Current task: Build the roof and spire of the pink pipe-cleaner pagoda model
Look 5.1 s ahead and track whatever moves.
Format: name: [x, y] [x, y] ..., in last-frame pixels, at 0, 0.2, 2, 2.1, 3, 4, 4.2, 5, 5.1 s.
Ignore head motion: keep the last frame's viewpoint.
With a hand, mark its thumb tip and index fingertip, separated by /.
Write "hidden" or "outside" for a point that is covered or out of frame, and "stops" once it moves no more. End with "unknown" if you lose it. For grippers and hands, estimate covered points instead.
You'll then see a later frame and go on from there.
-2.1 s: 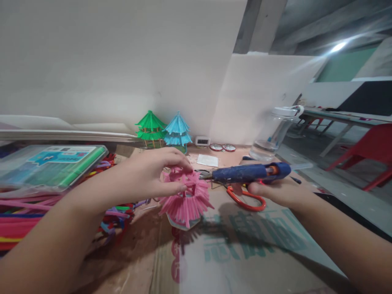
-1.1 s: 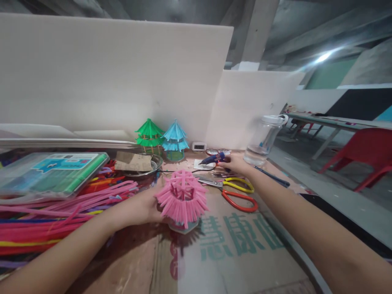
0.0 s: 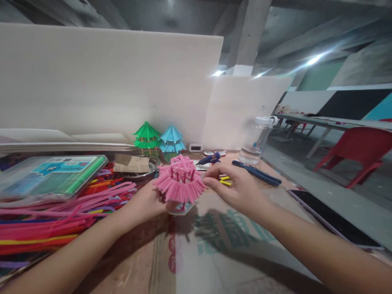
pink pipe-cleaner pagoda: [180, 183] [180, 183] hidden [178, 180] [169, 174] [185, 192] stops
right hand: [202, 178]/[205, 183] [200, 179]/[196, 179] [211, 169]/[215, 186] [225, 157]/[227, 180] [210, 173]/[224, 182] [214, 183]/[213, 185] stops

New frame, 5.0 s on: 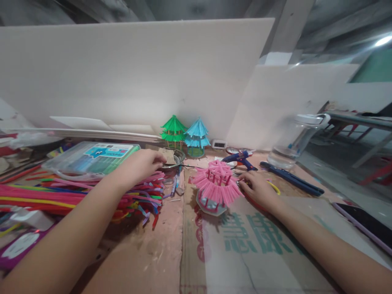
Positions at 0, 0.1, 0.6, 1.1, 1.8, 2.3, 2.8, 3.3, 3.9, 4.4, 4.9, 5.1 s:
bundle of colorful pipe cleaners: [86, 196] [86, 196] [81, 198] [91, 194] [94, 196] [94, 197] [96, 208] [143, 187] stops
short wooden stick: hidden hidden hidden hidden hidden hidden [208, 206] [229, 205] [244, 161] [253, 160] [277, 147] [272, 153]
short wooden stick: hidden hidden hidden hidden hidden hidden [209, 191] [216, 169] [176, 210] stops
left hand: [161, 164]/[166, 164] [158, 161]/[162, 161] [139, 200]/[156, 181] [135, 179]/[148, 169] [129, 178]/[144, 165] [130, 180]/[146, 167] [171, 175]/[182, 171] [208, 165]/[194, 179] [230, 164]/[218, 185] [210, 161]/[203, 171] [172, 136]/[174, 137] [157, 146]/[159, 146]
right hand: [239, 181]/[238, 184] [240, 181]/[238, 184] [239, 183]/[238, 186] [229, 202]/[232, 211] unknown

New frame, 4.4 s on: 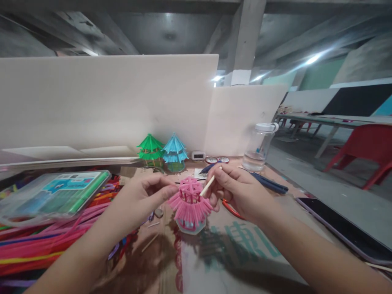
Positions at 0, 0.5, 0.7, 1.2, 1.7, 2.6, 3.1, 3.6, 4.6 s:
short wooden stick: [208, 185] [227, 169] [225, 174] [204, 282] hidden hidden hidden hidden [212, 222]
yellow sandpaper sheet: [132, 172] [132, 172] [132, 172] [136, 173] [197, 263] [208, 262] stops
left hand: [176, 186]/[173, 196] [138, 166]/[143, 165] [130, 174]/[134, 172] [131, 172]/[134, 174] [181, 225]/[188, 226] [204, 257]/[204, 243] [205, 258]/[203, 243] [205, 258]/[203, 244] [205, 257]/[203, 239]
right hand: [214, 170]/[210, 186] [228, 162]/[224, 170] [228, 166]/[223, 172] [200, 277]/[204, 284] unknown

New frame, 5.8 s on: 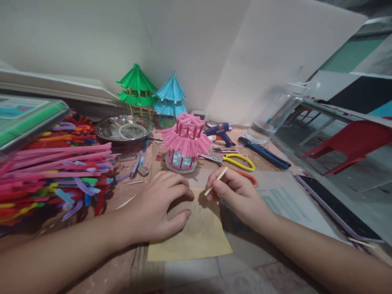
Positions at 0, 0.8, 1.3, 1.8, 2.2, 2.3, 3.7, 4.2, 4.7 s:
short wooden stick: [216, 181] [206, 196] [203, 220] hidden hidden hidden hidden hidden [210, 195]
left hand: [187, 211]/[192, 204] [188, 216]/[193, 204] [188, 222]/[191, 206] [189, 225]/[190, 205] [188, 225]/[190, 205] [187, 225]/[190, 204] [188, 223]/[190, 203] [188, 223]/[190, 203] [192, 214]/[192, 200]
right hand: [209, 182]/[206, 188] [207, 188]/[204, 197] [196, 219]/[201, 228] [197, 229]/[199, 237] [196, 228]/[198, 238] [196, 227]/[198, 237] [201, 217]/[201, 226] [199, 224]/[199, 232] [209, 181]/[210, 192]

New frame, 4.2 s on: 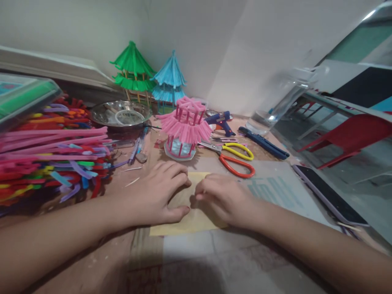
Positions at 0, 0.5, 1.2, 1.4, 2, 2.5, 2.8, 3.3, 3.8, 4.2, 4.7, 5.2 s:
short wooden stick: hidden [208, 181] [202, 183] [203, 183] [205, 170] [203, 176] [204, 175] [220, 170] [216, 153] [205, 163] [195, 179] [196, 180]
yellow sandpaper sheet: [187, 206] [188, 206] [186, 201] [186, 201] [186, 201] [186, 201] [186, 201] [186, 201] [186, 201] [186, 201] [183, 193] [181, 198]
clear plastic triangle ruler: hidden hidden hidden hidden hidden hidden hidden [113, 60] [199, 187] [195, 189] [192, 193] [192, 196]
left hand: [185, 208]/[187, 190] [190, 199]/[189, 187] [193, 193]/[190, 196] [193, 194]/[192, 196] [134, 115]/[141, 118] [110, 109]/[120, 112] [119, 121]/[135, 119] [116, 78]/[114, 79] [199, 190]/[204, 190] [184, 179]/[185, 181] [186, 209]/[186, 205] [187, 209]/[186, 201]
right hand: [196, 208]/[196, 216] [207, 166]/[208, 178] [205, 173]/[202, 182] [206, 175]/[202, 184] [196, 179]/[197, 183] [195, 179]/[190, 189] [195, 181]/[193, 187] [202, 173]/[204, 173] [221, 153]/[208, 164] [201, 167]/[202, 177] [198, 177]/[190, 178] [205, 176]/[198, 180]

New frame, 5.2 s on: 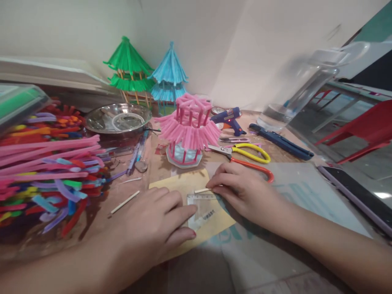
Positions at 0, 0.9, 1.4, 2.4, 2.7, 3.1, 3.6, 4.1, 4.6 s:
short wooden stick: [204, 190] [196, 193] [196, 193] [196, 194] [195, 194] [196, 194] [198, 193] [207, 191] [207, 192]
left hand: [194, 228]/[193, 216] [193, 225]/[191, 212] [192, 224]/[190, 212] [194, 224]/[190, 210] [193, 226]/[190, 210] [192, 225]/[190, 210] [188, 222]/[192, 197] [186, 221]/[190, 197] [185, 218]/[190, 197]
right hand: [214, 185]/[206, 190] [205, 193]/[195, 193] [205, 194]/[194, 193] [203, 194]/[194, 195] [203, 196]/[193, 194] [204, 195]/[193, 194] [206, 191]/[195, 195] [216, 178]/[202, 178] [214, 178]/[202, 179]

